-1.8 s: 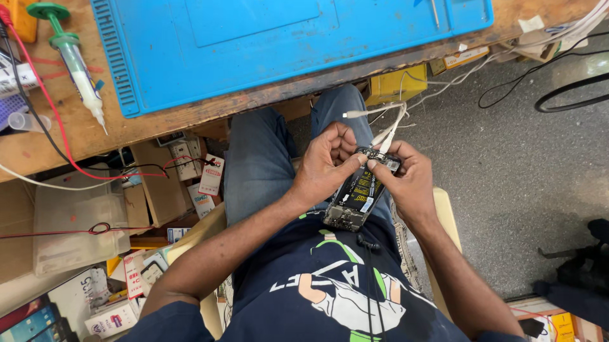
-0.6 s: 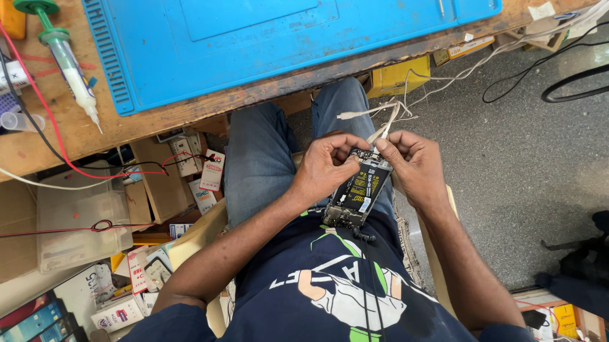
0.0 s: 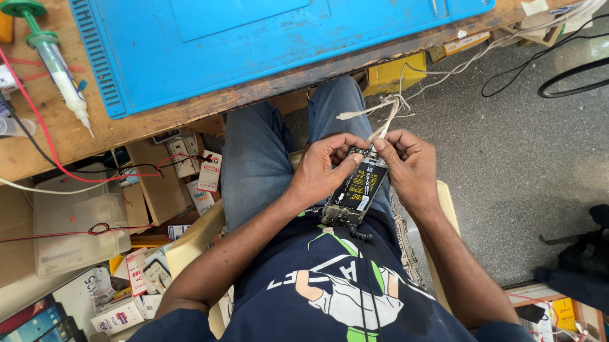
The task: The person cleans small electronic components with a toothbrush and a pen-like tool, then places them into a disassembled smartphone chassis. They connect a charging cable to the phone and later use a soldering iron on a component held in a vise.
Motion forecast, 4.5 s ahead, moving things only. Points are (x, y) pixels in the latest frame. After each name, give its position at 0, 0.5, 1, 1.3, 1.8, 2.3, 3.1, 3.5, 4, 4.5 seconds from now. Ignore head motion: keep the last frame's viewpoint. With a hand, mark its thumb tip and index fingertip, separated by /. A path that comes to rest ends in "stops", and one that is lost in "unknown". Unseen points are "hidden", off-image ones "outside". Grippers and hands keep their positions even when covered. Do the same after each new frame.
opened smartphone chassis with battery: (355, 188) (352, 198) (357, 189) (364, 200) (372, 203) (367, 204) (359, 193) (362, 191) (365, 192) (361, 178)
white charging cable: (390, 118) (384, 122) (380, 128) (443, 105) (409, 131) (403, 137) (381, 133) (383, 132) (393, 128) (457, 109)
small charging port circuit board: (364, 153) (365, 159) (365, 165) (371, 167) (384, 173) (380, 174) (369, 166) (371, 162) (377, 165) hidden
left hand: (361, 160)/(366, 149) (359, 161)/(364, 152) (357, 164)/(362, 158) (374, 170)/(375, 165) (381, 177)/(390, 164) (380, 179)/(386, 166) (365, 168)/(369, 161) (368, 167)/(370, 155) (369, 169)/(373, 161) (363, 140)/(368, 119)
right hand: (377, 142)/(375, 145) (375, 151)/(376, 155) (374, 150)/(373, 160) (429, 131)/(422, 139) (402, 157)/(397, 162) (393, 168)/(391, 171) (379, 172)/(375, 170) (380, 170)/(375, 169) (388, 153)/(383, 160) (474, 130)/(466, 134)

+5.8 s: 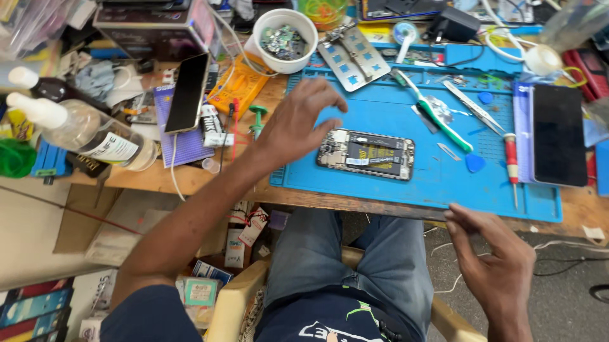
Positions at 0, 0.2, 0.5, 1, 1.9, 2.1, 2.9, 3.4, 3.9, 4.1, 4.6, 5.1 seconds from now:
opened smartphone chassis with battery: (365, 155) (357, 152) (346, 154) (338, 153) (344, 155) (345, 155) (346, 156) (348, 157) (363, 159) (359, 156) stops
left hand: (337, 126)/(340, 107) (334, 171)/(330, 129) (326, 167)/(313, 116) (324, 166)/(310, 115) (324, 168)/(308, 118) (324, 169)/(308, 120) (324, 169)/(307, 121) (323, 169)/(308, 120) (357, 184)/(365, 149) (371, 195)/(380, 165) (369, 194)/(376, 166) (368, 182)/(376, 153)
right hand: (450, 222)/(455, 199) (389, 166)/(378, 151) (356, 138)/(329, 127) (350, 151)/(326, 144) (358, 134)/(327, 125) (357, 138)/(327, 131) (355, 133)/(322, 128) (351, 129)/(322, 125) (405, 158)/(403, 144) (398, 158)/(399, 146) (394, 150)/(393, 141) (399, 149)/(397, 142)

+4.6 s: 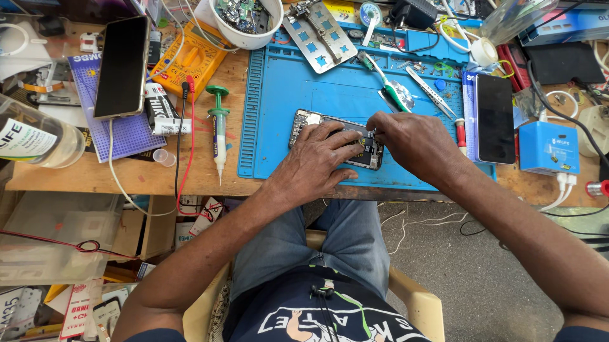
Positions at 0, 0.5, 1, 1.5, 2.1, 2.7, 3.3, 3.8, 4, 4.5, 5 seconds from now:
opened smartphone chassis with battery: (339, 139) (341, 140) (339, 139) (344, 141) (341, 138) (319, 125) (324, 96) (317, 92) stops
small charging port circuit board: (379, 143) (379, 143) (384, 142) (385, 141) (398, 146) (411, 151) (417, 148) (378, 159) stops
left hand: (354, 179)/(359, 150) (355, 166)/(362, 137) (333, 108)/(341, 108) (353, 166)/(356, 123) (350, 172)/(355, 127) (318, 156)/(324, 106) (334, 124)/(341, 75) (357, 167)/(361, 151) (367, 167)/(369, 149) (370, 161)/(368, 149) (370, 161)/(370, 150)
right hand: (377, 133)/(377, 125) (382, 133)/(381, 125) (393, 142)/(388, 131) (384, 153)/(388, 135) (389, 143)/(389, 132) (417, 165)/(422, 137) (419, 165)/(433, 137) (404, 166)/(401, 150) (396, 163)/(394, 147) (393, 156)/(393, 148) (394, 156)/(396, 149)

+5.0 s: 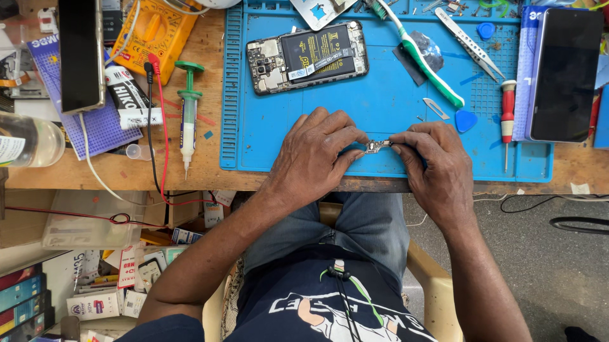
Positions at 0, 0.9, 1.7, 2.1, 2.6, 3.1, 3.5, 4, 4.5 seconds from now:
small charging port circuit board: (377, 145) (379, 148) (380, 150) (384, 154) stops
left hand: (361, 158)/(361, 142) (363, 160)/(362, 146) (371, 162)/(364, 148) (374, 161)/(370, 158) (373, 165)/(369, 161) (372, 166)/(371, 159) (371, 168)/(371, 162) (370, 167)/(370, 157) (370, 164)/(371, 156)
right hand: (396, 148)/(397, 139) (397, 150)/(398, 141) (400, 151)/(402, 142) (401, 159)/(403, 152) (402, 167)/(405, 168) (401, 165)/(413, 161) (400, 167)/(410, 161) (399, 165)/(409, 157) (398, 163)/(408, 156)

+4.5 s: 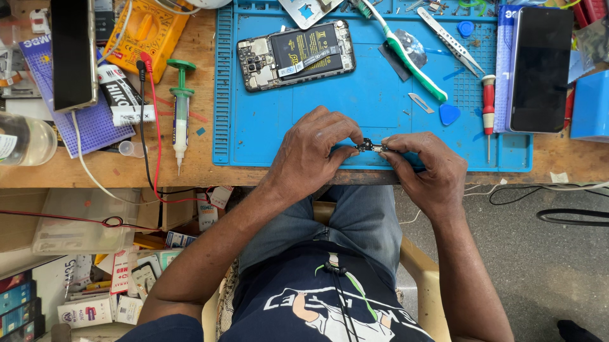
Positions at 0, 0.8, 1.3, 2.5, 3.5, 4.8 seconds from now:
small charging port circuit board: (371, 146) (374, 146) (373, 146) (377, 144) (398, 127) (398, 127)
metal circuit board vise: (310, 10) (310, 10) (310, 10) (310, 10) outside outside
right hand: (384, 152)/(393, 144) (388, 154)/(394, 141) (388, 153)/(394, 143) (389, 152)/(392, 144) (446, 130)/(455, 114) (436, 128)/(443, 115)

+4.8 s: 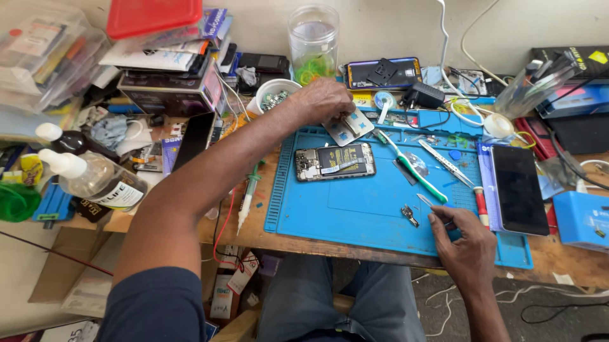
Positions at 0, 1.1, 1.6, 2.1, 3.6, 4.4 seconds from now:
metal circuit board vise: (348, 125) (333, 215) (339, 212) (338, 209) (328, 203) (328, 202)
yellow-handled soldering iron: hidden outside outside (495, 276) (373, 239) (372, 235)
left hand: (350, 116)/(355, 113) (317, 229)/(325, 197) (308, 245)/(300, 195) (310, 244)/(298, 186) (300, 245)/(291, 187) (300, 245)/(291, 187)
right hand: (432, 216)/(436, 207) outside unknown

